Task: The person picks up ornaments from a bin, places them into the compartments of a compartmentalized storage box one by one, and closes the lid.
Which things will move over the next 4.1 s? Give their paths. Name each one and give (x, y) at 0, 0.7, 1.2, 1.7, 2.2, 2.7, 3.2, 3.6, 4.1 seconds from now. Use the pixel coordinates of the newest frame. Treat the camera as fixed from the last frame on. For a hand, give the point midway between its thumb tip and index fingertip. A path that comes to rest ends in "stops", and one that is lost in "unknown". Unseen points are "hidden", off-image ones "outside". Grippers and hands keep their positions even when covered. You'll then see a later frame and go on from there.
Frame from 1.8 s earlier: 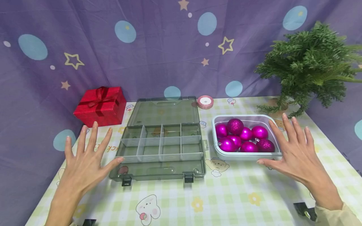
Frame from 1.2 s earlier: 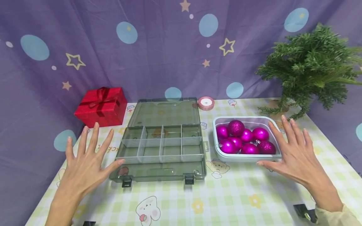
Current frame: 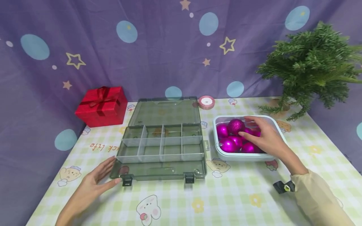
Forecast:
glittery magenta ball ornament: (236, 127) (236, 126) (235, 125) (231, 122) (220, 121) (204, 122) (196, 123) (195, 124) (191, 133)
right hand: (237, 126) (233, 126) (232, 124) (229, 121) (217, 119) (202, 120) (193, 121) (191, 121) (190, 122)

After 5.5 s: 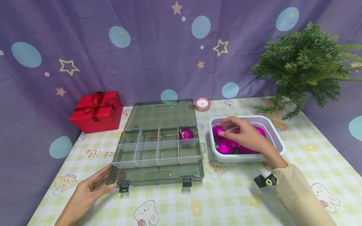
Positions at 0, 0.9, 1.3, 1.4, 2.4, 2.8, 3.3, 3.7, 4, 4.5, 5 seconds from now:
smooth magenta ball ornament: (225, 147) (225, 147) (224, 147) (224, 147) (223, 145) (223, 140) (219, 134) (211, 130) (202, 129) (189, 128) (178, 129)
right hand: (215, 129) (221, 143) (219, 144) (219, 144) (218, 142) (218, 138) (214, 131) (207, 128) (198, 126) (185, 125) (174, 128)

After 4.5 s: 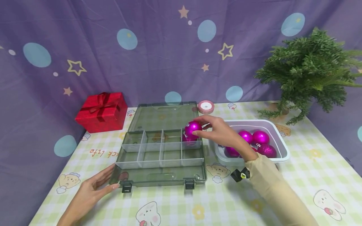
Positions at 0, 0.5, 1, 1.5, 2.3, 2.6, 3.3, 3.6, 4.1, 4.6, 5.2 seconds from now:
smooth magenta ball ornament: (193, 130) (182, 131) (177, 131) (176, 133) (171, 139) stops
right hand: (189, 127) (178, 129) (173, 130) (172, 131) (174, 132) (182, 130) (211, 126) (220, 128) (220, 130) (219, 131) (218, 133)

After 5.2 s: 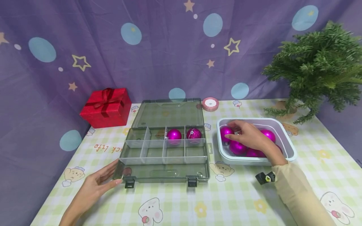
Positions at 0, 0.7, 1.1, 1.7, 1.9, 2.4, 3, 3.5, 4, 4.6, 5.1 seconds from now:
smooth magenta ball ornament: (227, 134) (227, 134) (227, 134) (228, 133) (229, 131) (228, 125) (212, 123) (196, 123) (185, 124) (173, 126) (165, 128)
right hand: (222, 131) (221, 134) (220, 134) (222, 131) (223, 129) (223, 124) (208, 121) (193, 121) (181, 122) (169, 124) (160, 126)

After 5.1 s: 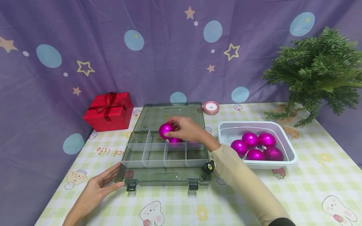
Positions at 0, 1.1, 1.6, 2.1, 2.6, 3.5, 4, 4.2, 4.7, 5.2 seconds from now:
smooth magenta ball ornament: (167, 131) (161, 133) (159, 140) stops
right hand: (162, 129) (156, 131) (156, 130) (164, 129) (182, 128) (223, 131) (234, 138) (235, 141) (233, 146) (230, 149)

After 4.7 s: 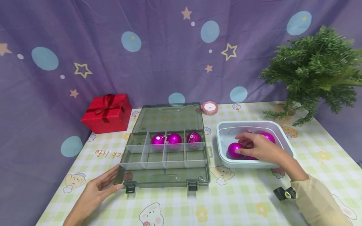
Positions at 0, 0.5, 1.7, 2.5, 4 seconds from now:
smooth magenta ball ornament: (236, 151) (233, 151) (232, 142) (223, 134) (184, 131)
right hand: (232, 146) (229, 149) (229, 142) (220, 134) (181, 130)

